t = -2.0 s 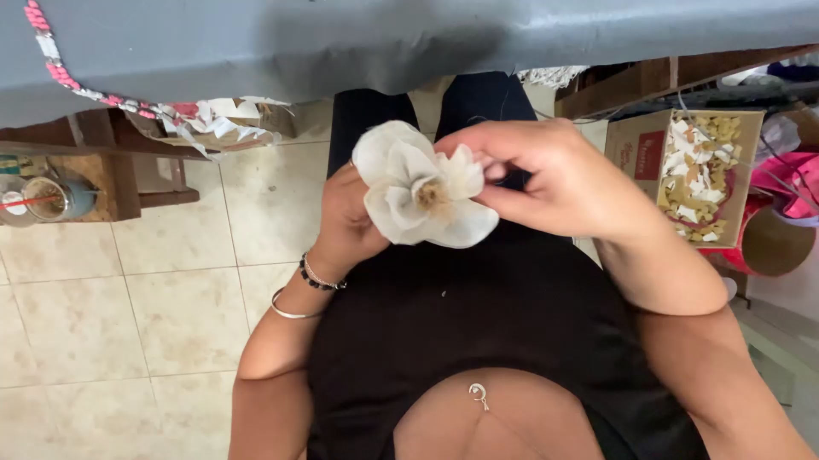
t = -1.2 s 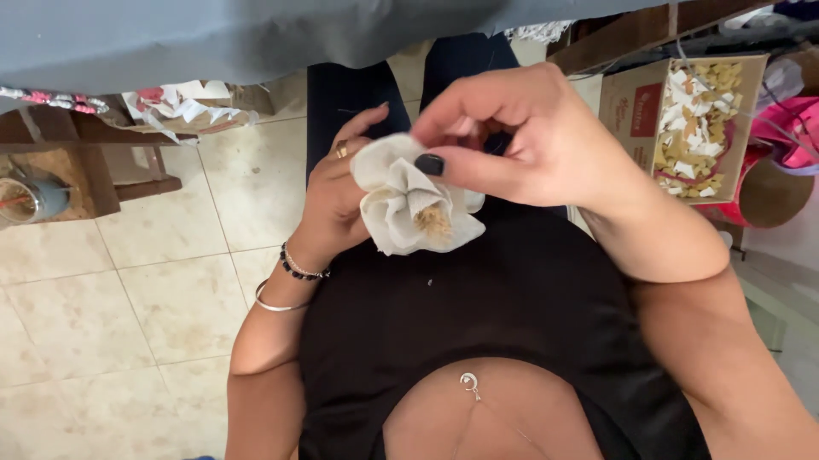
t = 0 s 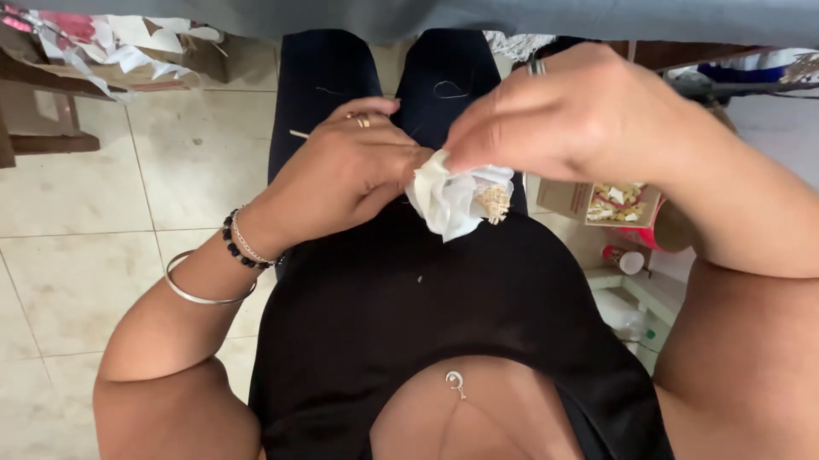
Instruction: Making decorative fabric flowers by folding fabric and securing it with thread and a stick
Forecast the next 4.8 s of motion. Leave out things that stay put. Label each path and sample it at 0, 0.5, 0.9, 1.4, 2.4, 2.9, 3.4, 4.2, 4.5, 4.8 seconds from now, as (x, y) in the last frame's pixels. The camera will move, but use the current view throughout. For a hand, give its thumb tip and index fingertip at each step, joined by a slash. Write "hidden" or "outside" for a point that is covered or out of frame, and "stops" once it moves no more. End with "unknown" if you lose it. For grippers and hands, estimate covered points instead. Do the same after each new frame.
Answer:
white fabric flower on a stick: (458, 198) (425, 185) (422, 183) (422, 183) (386, 68) (395, 15) (411, 21) (415, 56) (426, 98) (412, 97)
left hand: (418, 172)/(443, 176) (393, 167)/(405, 162) (409, 176)/(409, 162) (417, 187)/(411, 164) (388, 115)/(393, 117) (404, 81)/(423, 99) (415, 88)/(416, 121) (383, 103)/(389, 120) (389, 109)/(393, 105) (387, 110)/(383, 101)
right hand: (470, 142)/(454, 160) (488, 197)/(435, 139) (465, 138)/(456, 154) (466, 157)/(456, 153) (452, 160)/(490, 111) (465, 69)/(452, 56) (439, 80)/(427, 68) (417, 89)/(466, 59) (438, 107)/(449, 87) (418, 168)/(433, 60)

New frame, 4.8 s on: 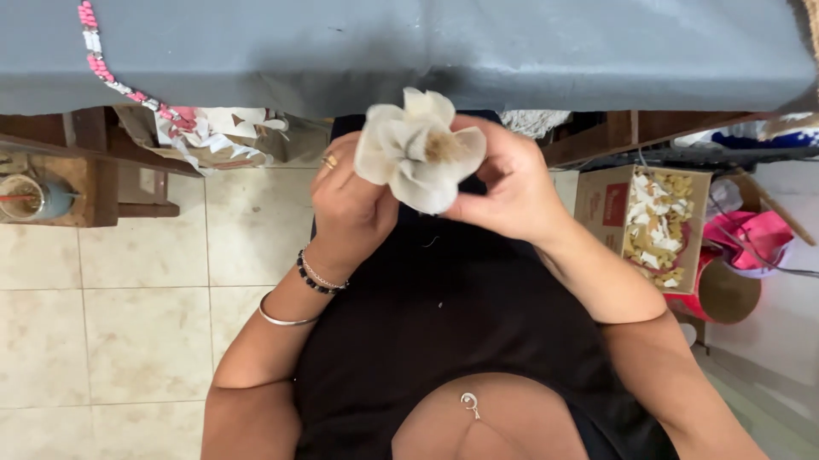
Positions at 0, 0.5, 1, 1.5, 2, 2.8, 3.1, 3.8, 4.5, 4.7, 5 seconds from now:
white fabric flower on a stick: (420, 149) (436, 186) (414, 179) (439, 201) (437, 208) (439, 194) (455, 189) (467, 193) (436, 211) (443, 225) (441, 219)
left hand: (401, 159)/(398, 153) (409, 193)/(412, 179) (439, 198)/(420, 182) (424, 208)/(420, 204) (409, 202)/(424, 196) (423, 205)/(420, 220) (428, 207)/(428, 219) (432, 195)/(423, 195) (421, 207)/(440, 231) (438, 231)/(444, 243) (435, 205)/(433, 235)
right hand: (425, 202)/(435, 124) (397, 240)/(416, 116) (429, 179)/(412, 161) (431, 252)/(396, 152) (388, 216)/(414, 175) (409, 209)/(384, 148) (423, 189)/(406, 179) (413, 171)/(417, 166) (431, 188)/(431, 182) (425, 205)/(426, 199) (422, 189)/(425, 187)

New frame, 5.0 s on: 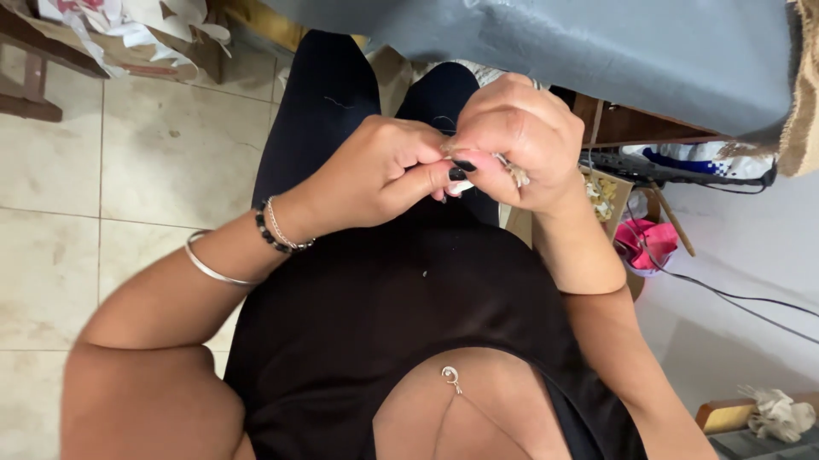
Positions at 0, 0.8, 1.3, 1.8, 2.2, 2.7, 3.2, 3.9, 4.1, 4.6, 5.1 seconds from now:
white fabric flower on a stick: (463, 183) (445, 99) (436, 181) (386, 166) (401, 148) (427, 174) (440, 197) (449, 198) (457, 203) (471, 189) (478, 204)
left hand: (457, 165)/(442, 199) (433, 133)/(430, 144) (444, 172)/(428, 149) (383, 154)/(392, 115) (400, 175)/(381, 167) (420, 180)/(424, 169) (418, 164)/(432, 159) (414, 171)/(432, 167) (433, 175)/(446, 171) (431, 158)/(447, 155) (453, 188)/(422, 193)
right hand: (458, 144)/(455, 143) (472, 139)/(475, 147) (486, 176)/(473, 149) (482, 204)/(496, 185) (447, 183)/(485, 181) (489, 173)/(486, 167) (484, 157)/(489, 168) (505, 154)/(502, 157) (491, 163)/(493, 147) (503, 158)/(498, 120) (506, 163)/(484, 154)

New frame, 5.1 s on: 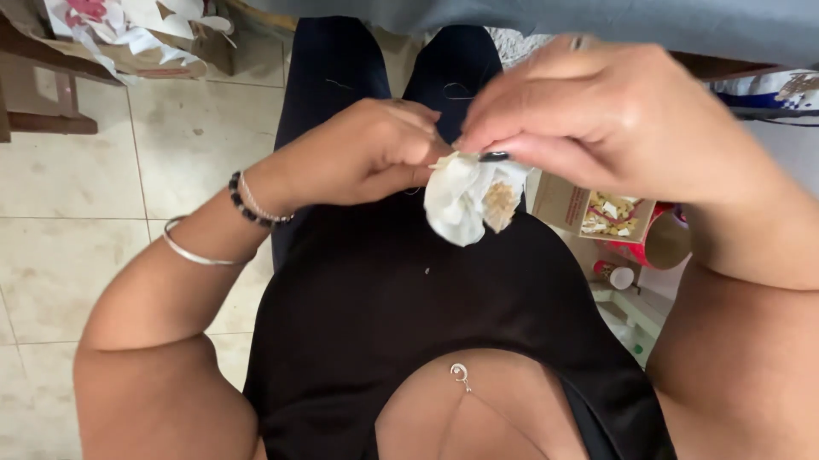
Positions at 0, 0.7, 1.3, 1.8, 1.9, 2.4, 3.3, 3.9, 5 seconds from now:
white fabric flower on a stick: (471, 195) (481, 207) (483, 216) (457, 112) (459, 110) (452, 95) (423, 71) (415, 92) (404, 167)
left hand: (446, 179)/(416, 185) (431, 184)/(414, 196) (452, 194)/(426, 198) (436, 139)/(439, 144) (429, 132)/(423, 151) (431, 128)/(441, 129) (409, 116)/(416, 120) (396, 123)/(402, 124) (406, 148)/(398, 136)
right hand: (492, 152)/(468, 143) (483, 176)/(461, 176) (473, 160)/(465, 182) (497, 239)/(524, 192) (458, 202)/(492, 174) (480, 154)/(469, 168) (456, 114)/(466, 110) (464, 128)/(470, 119) (483, 152)/(473, 128)

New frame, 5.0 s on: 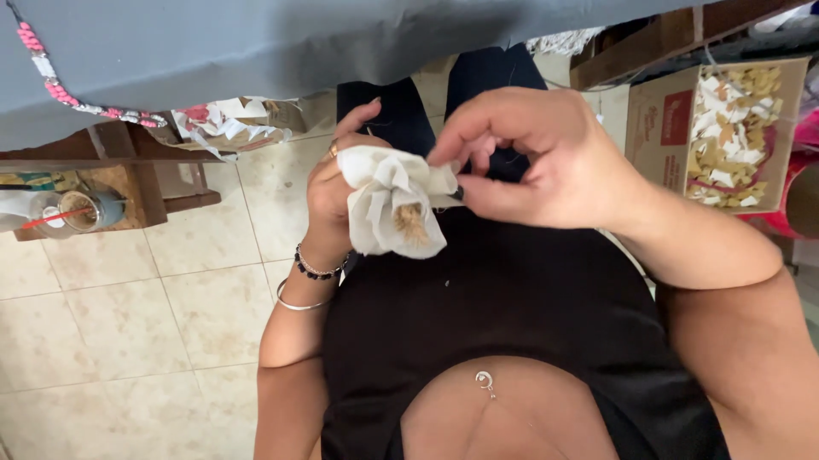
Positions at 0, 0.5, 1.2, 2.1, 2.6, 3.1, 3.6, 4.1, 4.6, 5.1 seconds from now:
white fabric flower on a stick: (397, 201) (401, 204) (404, 204) (422, 202) (415, 201) (413, 206) (452, 220) (454, 238) (439, 230) (417, 216)
left hand: (404, 181)/(397, 172) (402, 192)/(400, 178) (408, 184)/(406, 171) (421, 187)/(424, 172) (408, 186)/(418, 172) (409, 191)/(413, 176) (427, 196)/(444, 185) (434, 207)/(413, 212) (411, 216)/(430, 209) (375, 221)/(405, 208)
right hand: (457, 176)/(438, 159) (447, 174)/(462, 177) (452, 166)/(415, 154) (440, 163)/(432, 158) (451, 166)/(469, 173) (455, 186)/(473, 197) (442, 192)/(416, 177) (430, 207)/(407, 209) (430, 193)/(457, 195) (443, 179)/(427, 138)

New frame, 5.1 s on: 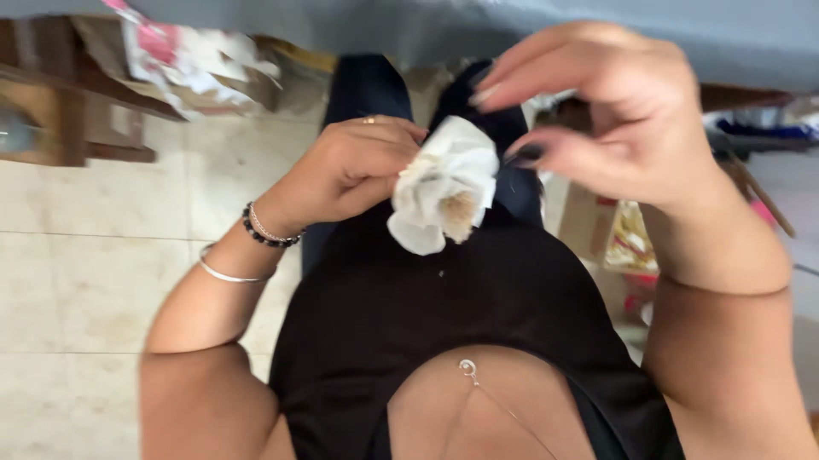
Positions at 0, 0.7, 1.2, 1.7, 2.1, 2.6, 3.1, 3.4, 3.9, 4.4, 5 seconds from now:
white fabric flower on a stick: (443, 185) (191, 0) outside (367, 12) outside outside outside outside outside (365, 109) (387, 150)
left hand: (407, 179)/(428, 179) (253, 47)/(269, 78) (321, 61)/(351, 56) (358, 70)/(373, 102) (396, 80)/(389, 107) (386, 64)/(395, 92) (402, 72)/(374, 103) (405, 73)/(382, 91) (370, 55)/(362, 92) (383, 123)/(357, 128) (394, 167)/(371, 156)
right hand: (503, 141)/(494, 102) (398, 157)/(400, 156) (363, 53)/(391, 64) (414, 69)/(406, 94) (413, 42)/(451, 43) (401, 23)/outside (402, 28)/(387, 53) (371, 53)/(387, 29) (424, 50)/(455, 37) (452, 145)/(440, 116) (422, 125)/(441, 139)

